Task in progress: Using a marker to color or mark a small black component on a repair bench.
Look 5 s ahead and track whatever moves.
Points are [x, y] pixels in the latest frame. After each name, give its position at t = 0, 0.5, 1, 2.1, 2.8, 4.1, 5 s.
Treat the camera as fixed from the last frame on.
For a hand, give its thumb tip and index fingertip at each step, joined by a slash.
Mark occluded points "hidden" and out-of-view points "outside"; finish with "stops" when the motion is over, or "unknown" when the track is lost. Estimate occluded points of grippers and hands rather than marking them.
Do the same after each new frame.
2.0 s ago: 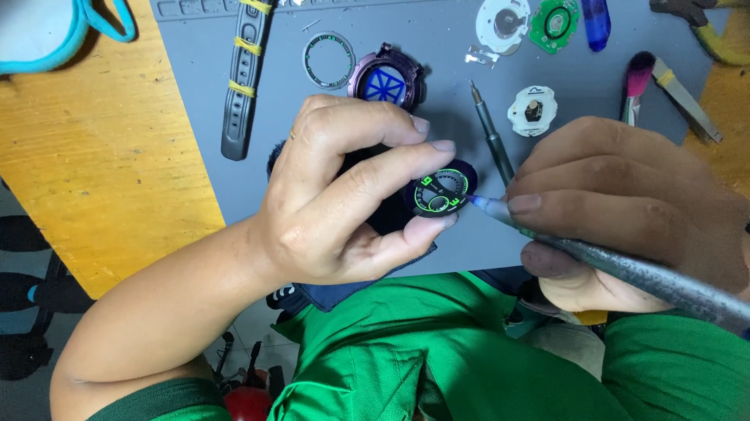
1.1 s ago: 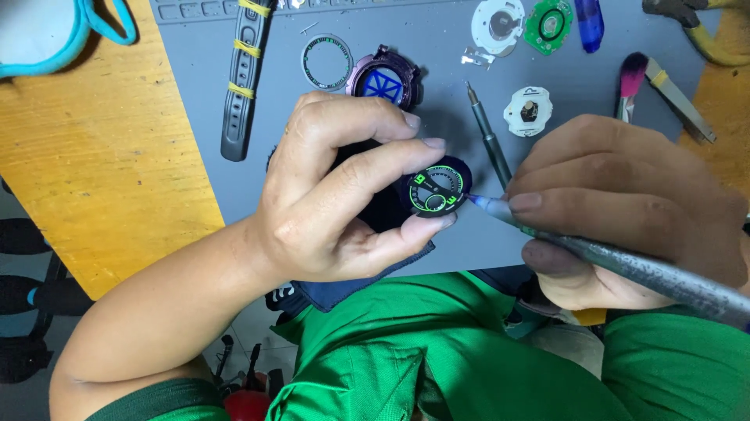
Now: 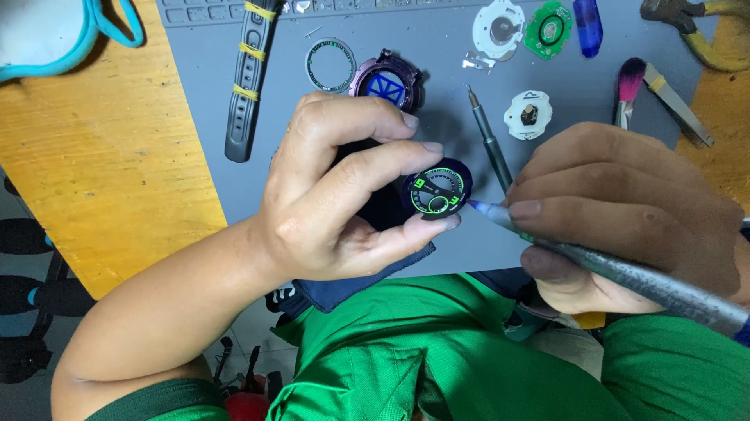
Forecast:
black watch dial with green markings: [437, 191] [436, 194] [431, 204] [430, 185] [430, 189] [432, 187] [438, 190]
silver and blue marker: [637, 277] [651, 284] [548, 197] [649, 249] [621, 254] [626, 259] [638, 232]
left hand: [448, 220]/[427, 147] [447, 226]/[422, 155] [451, 231]/[404, 170] [447, 207]/[419, 141] [444, 213]/[420, 146] [438, 210]/[429, 141] [439, 207]/[436, 149]
right hand: [529, 274]/[514, 215] [537, 276]/[518, 225] [465, 224]/[478, 157] [539, 233]/[529, 189] [503, 218]/[504, 187] [507, 230]/[506, 203] [526, 221]/[513, 181]

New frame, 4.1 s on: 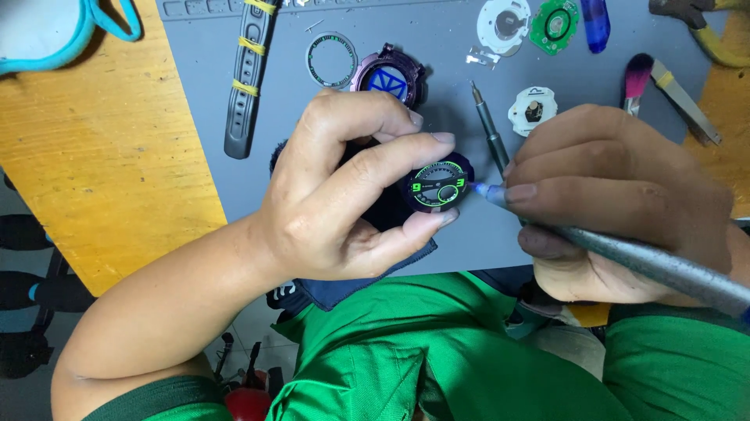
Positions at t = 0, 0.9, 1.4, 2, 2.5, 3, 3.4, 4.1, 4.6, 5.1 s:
silver and blue marker: [639, 258] [651, 231] [651, 258] [646, 260] [651, 250] [650, 265] [649, 270] [635, 285] stops
left hand: [444, 208]/[436, 136] [446, 205]/[443, 144] [450, 215]/[441, 140] [448, 218]/[439, 143] [448, 218]/[439, 143] [452, 221]/[437, 144] stops
right hand: [514, 228]/[514, 201] [533, 219]/[521, 179] [526, 223]/[523, 192] [525, 223]/[518, 198] [538, 232]/[525, 189] [529, 236]/[529, 205] [529, 253]/[527, 206] [515, 267]/[511, 218] stops

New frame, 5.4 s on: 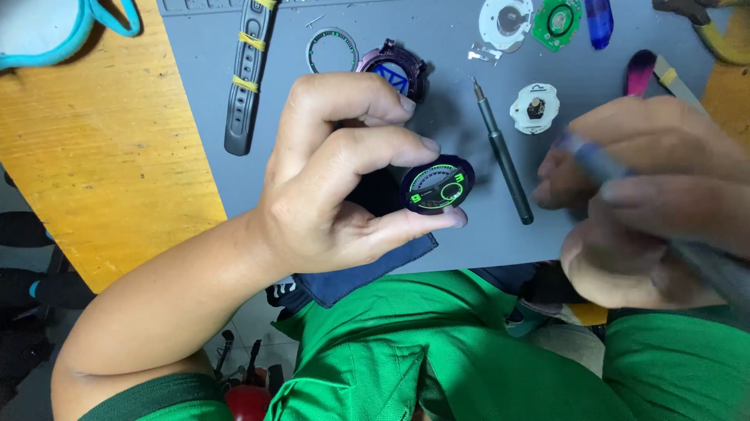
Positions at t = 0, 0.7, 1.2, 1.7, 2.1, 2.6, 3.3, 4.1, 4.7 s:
silver and blue marker: [694, 251] [587, 170] [681, 221] [657, 259] [652, 258] [651, 262] [647, 270] [645, 281] [652, 282]
right hand: [575, 197]/[606, 192] [485, 198]/[507, 125] [570, 193]/[578, 149] [545, 239]/[543, 195] [532, 239]/[529, 195] [529, 240]/[529, 193] [534, 264]/[521, 206] [529, 266]/[526, 212] [536, 269]/[527, 207]

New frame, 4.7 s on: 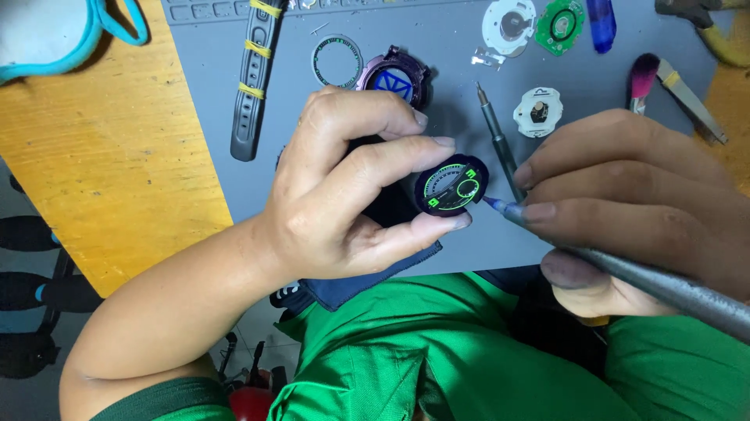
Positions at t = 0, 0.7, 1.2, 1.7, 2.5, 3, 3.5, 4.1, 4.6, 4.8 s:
black watch dial with green markings: [452, 186] [453, 183] [455, 183] [457, 185] [457, 186] [456, 186] [456, 185] [455, 186] [446, 183] [444, 171]
silver and blue marker: [659, 285] [655, 283] [648, 302] [655, 293] [658, 302] [659, 290] [660, 291] [653, 293] [676, 255] [703, 206]
left hand: [458, 220]/[437, 142] [460, 217]/[438, 139] [461, 217]/[442, 142] [465, 219]/[439, 143] [466, 221]/[439, 144] [466, 222]/[441, 147] [464, 217]/[440, 145] [461, 219]/[440, 142] [449, 216]/[437, 137] [445, 201]/[434, 122]
right hand: [542, 272]/[532, 211] [551, 275]/[545, 222] [540, 290]/[525, 232] [549, 284]/[540, 223] [557, 294]/[544, 231] [549, 281]/[542, 222] [550, 278]/[541, 218] [541, 281]/[526, 224] [572, 239]/[576, 216] [645, 195]/[598, 168]

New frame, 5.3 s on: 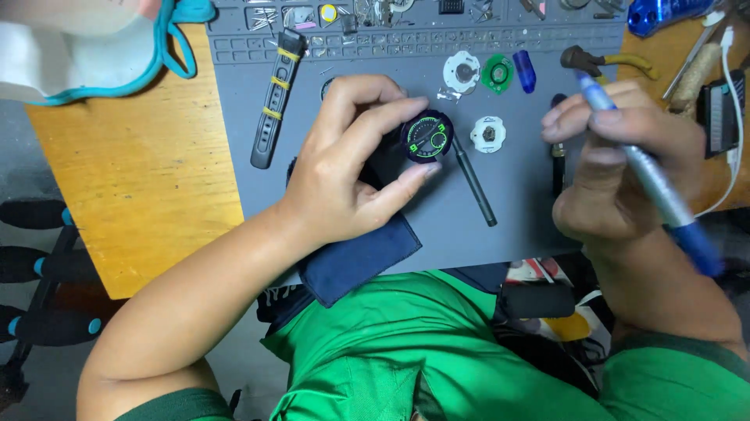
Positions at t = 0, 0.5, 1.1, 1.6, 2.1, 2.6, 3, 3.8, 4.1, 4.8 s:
black watch dial with green markings: [428, 137] [389, 149] [411, 95] [461, 100] [482, 152] [483, 152] [482, 149] [491, 150] stops
silver and blue marker: [647, 172] [592, 130] [579, 135] [688, 127] [714, 202] [669, 230] [662, 230] [677, 234] [682, 233] [673, 232]
left hand: [431, 163]/[418, 101] [397, 172]/[377, 119] [415, 116]/[406, 63] [479, 128]/[439, 60] [497, 178]/[466, 115] [493, 179]/[472, 115] [492, 175]/[474, 112] [498, 177]/[480, 114] stops
right hand: [603, 152]/[587, 126] [569, 112]/[573, 88] [548, 122]/[547, 99] [620, 119]/[582, 102] [631, 192]/[606, 164] [585, 209]/[580, 184] [563, 209]/[568, 183] [578, 204]/[578, 183] [582, 198]/[583, 185] [562, 199]/[577, 175]

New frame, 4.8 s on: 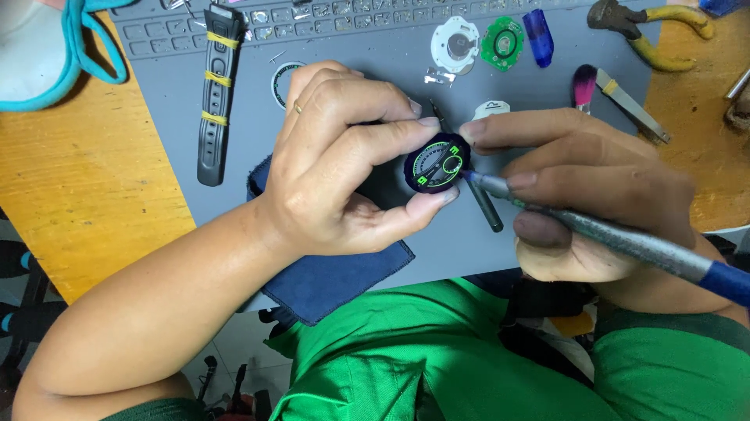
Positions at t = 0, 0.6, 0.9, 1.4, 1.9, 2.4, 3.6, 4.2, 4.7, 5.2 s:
black watch dial with green markings: [437, 164] [437, 165] [437, 165] [439, 169] [440, 171] [439, 173] [441, 174] stops
silver and blue marker: [619, 239] [620, 243] [626, 236] [624, 241] [629, 241] [625, 245] [625, 242] [627, 246] [627, 247] [627, 253]
left hand: [448, 188]/[422, 131] [450, 191]/[423, 133] [449, 189]/[422, 131] [447, 195]/[424, 135] [446, 198]/[428, 137] [446, 202]/[430, 137] [447, 199]/[434, 138] [455, 201]/[433, 142] stops
right hand: [514, 210]/[524, 185] [522, 218]/[522, 192] [521, 218]/[529, 185] [521, 214]/[528, 189] [530, 219]/[536, 187] [518, 217]/[532, 192] [526, 223]/[534, 188] [524, 220]/[534, 188] [530, 222]/[539, 192] [515, 218]/[521, 205]

